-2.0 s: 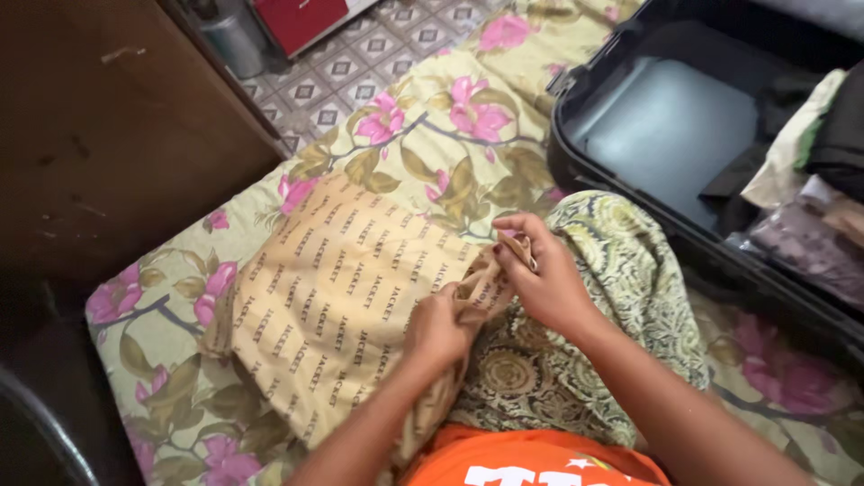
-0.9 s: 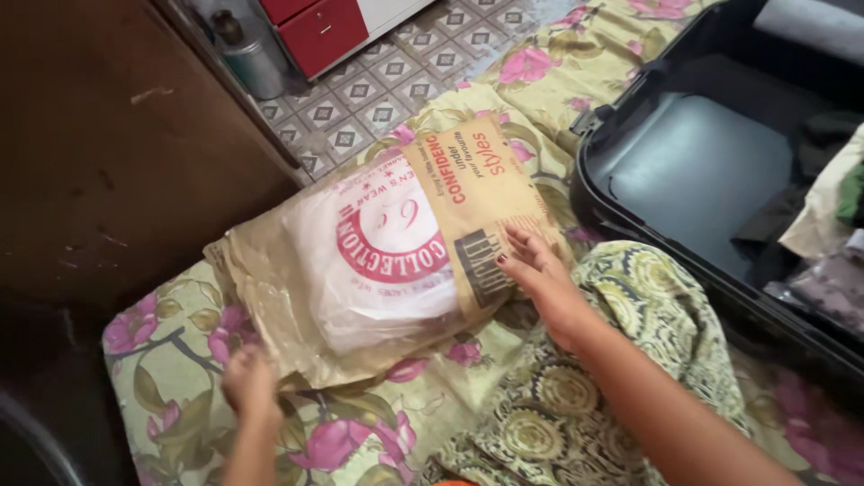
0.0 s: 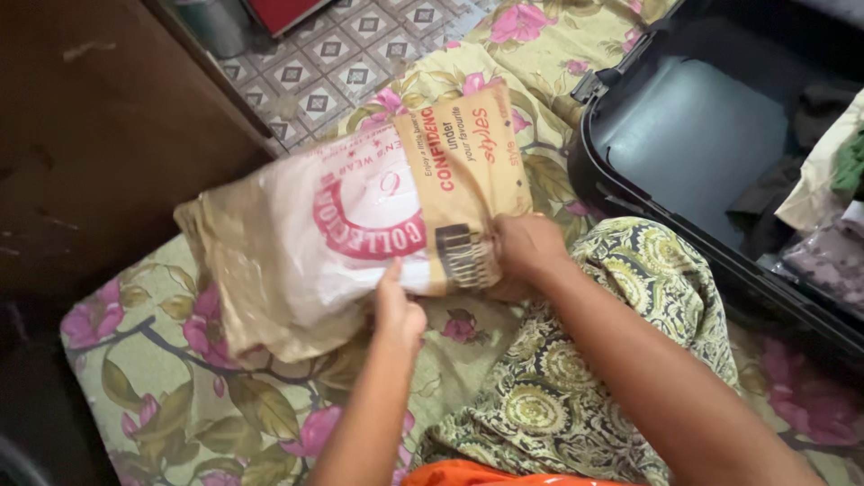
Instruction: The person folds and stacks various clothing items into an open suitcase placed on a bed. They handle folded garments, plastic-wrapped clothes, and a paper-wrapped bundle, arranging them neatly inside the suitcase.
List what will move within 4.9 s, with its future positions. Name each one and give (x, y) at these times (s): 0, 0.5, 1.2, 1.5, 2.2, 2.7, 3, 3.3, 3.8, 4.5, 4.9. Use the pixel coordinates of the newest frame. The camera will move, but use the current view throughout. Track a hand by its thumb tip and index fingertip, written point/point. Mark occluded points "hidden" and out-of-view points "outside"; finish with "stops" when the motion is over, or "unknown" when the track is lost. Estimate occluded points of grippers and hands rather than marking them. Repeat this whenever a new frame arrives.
tan and clear plastic bag of clothes: (371, 216) (338, 282) (348, 281) (362, 283) (436, 60) outside (802, 84) (831, 90) (827, 102) outside (841, 165)
left hand: (396, 258)/(403, 254) (273, 321)/(284, 316) (267, 312)/(287, 304) (277, 294)/(300, 298) (398, 1)/outside outside (685, 72)/(679, 67) (674, 74)/(670, 83) (623, 97)/(631, 107) outside (846, 32)/(735, 79)
right hand: (498, 240)/(497, 232) (367, 419)/(357, 397) (434, 259)/(439, 250) (430, 277)/(432, 274) (527, 249)/(565, 158) outside (854, 207)/(852, 200) outside outside outside outside

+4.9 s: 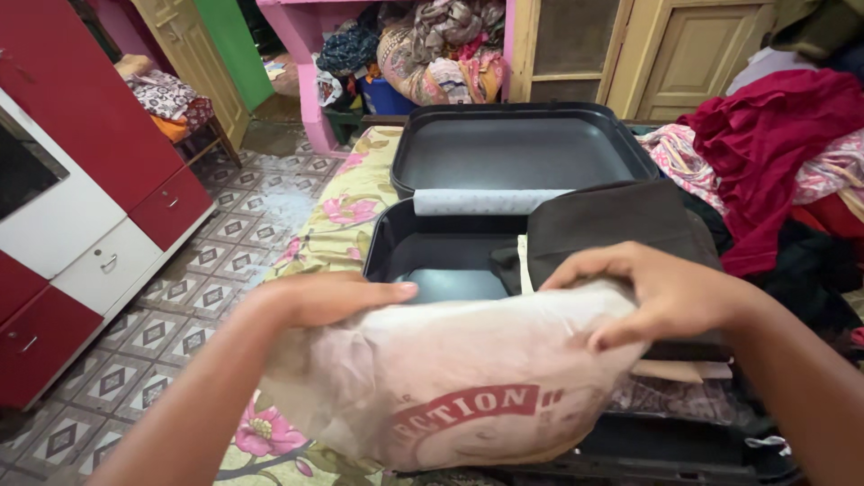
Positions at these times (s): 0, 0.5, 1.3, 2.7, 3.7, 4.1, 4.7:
tan and clear plastic bag of clothes: (466, 378) (439, 344) (464, 338) (447, 318) (452, 338) (447, 325) (447, 325)
left hand: (407, 294)/(384, 327) (197, 330)/(279, 300) (395, 310)/(386, 287) (396, 275)/(398, 266) (423, 442)/(404, 359) (534, 382)/(526, 340) (668, 375)/(676, 297)
right hand: (596, 351)/(548, 294) (567, 290)/(560, 263) (493, 300)/(527, 254) (456, 312)/(484, 277) (523, 448)/(522, 369) (664, 406)/(652, 370) (725, 389)/(730, 339)

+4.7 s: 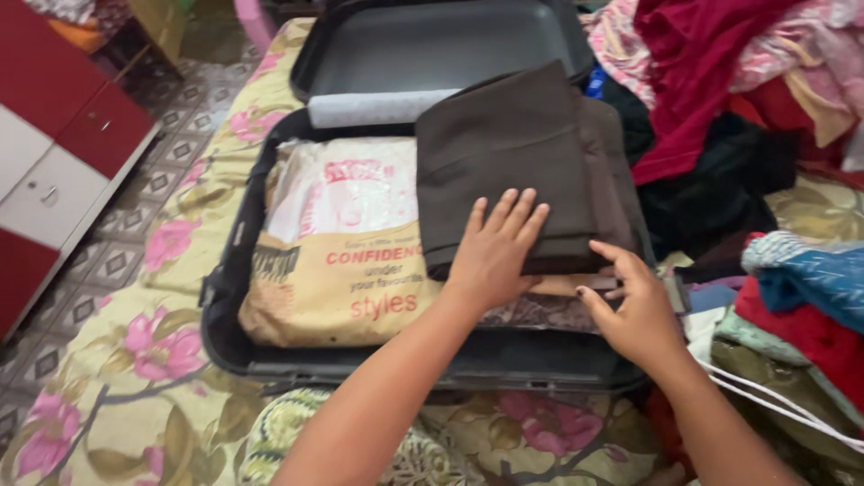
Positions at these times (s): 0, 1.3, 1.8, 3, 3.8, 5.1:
tan and clear plastic bag of clothes: (344, 240) (344, 240) (344, 240) (346, 251) (393, 257) (404, 263)
left hand: (535, 281)/(542, 203) (480, 217)/(463, 194) (437, 220)/(435, 226) (293, 277)/(285, 273) (343, 180)/(316, 151) (324, 159)/(324, 153)
right hand: (583, 292)/(596, 243) (580, 282)/(590, 269) (576, 287)/(590, 276) (397, 318)/(417, 304) (386, 169)/(407, 142) (386, 168)/(413, 140)

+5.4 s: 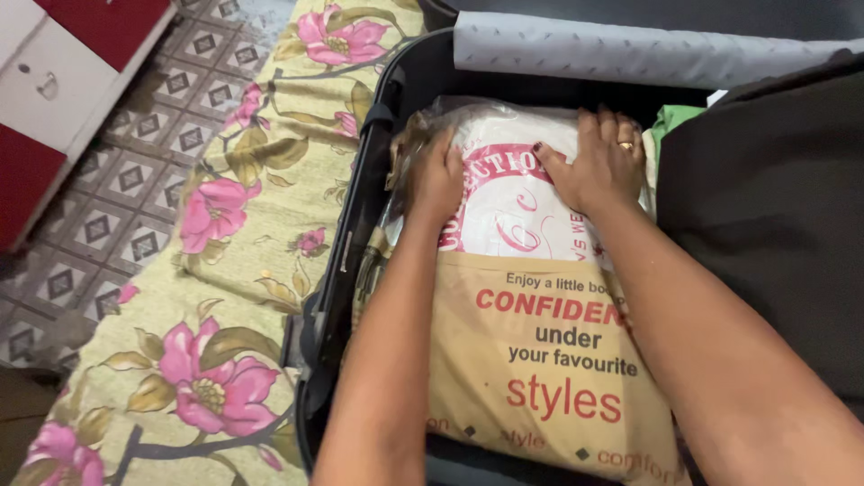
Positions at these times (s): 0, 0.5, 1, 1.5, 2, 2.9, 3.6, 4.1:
tan and clear plastic bag of clothes: (513, 277) (489, 281) (502, 325) (504, 312) stops
folded dark brown garments: (769, 216) (769, 216) (769, 216) (769, 216) (782, 212) (800, 215) (813, 207) (809, 204)
left hand: (457, 154)/(446, 133) (498, 414)/(440, 286) (491, 448)/(441, 383) outside outside outside/(826, 226) outside outside
right hand: (540, 151)/(586, 107) (513, 248)/(532, 196) outside/(634, 452) outside outside outside outside outside

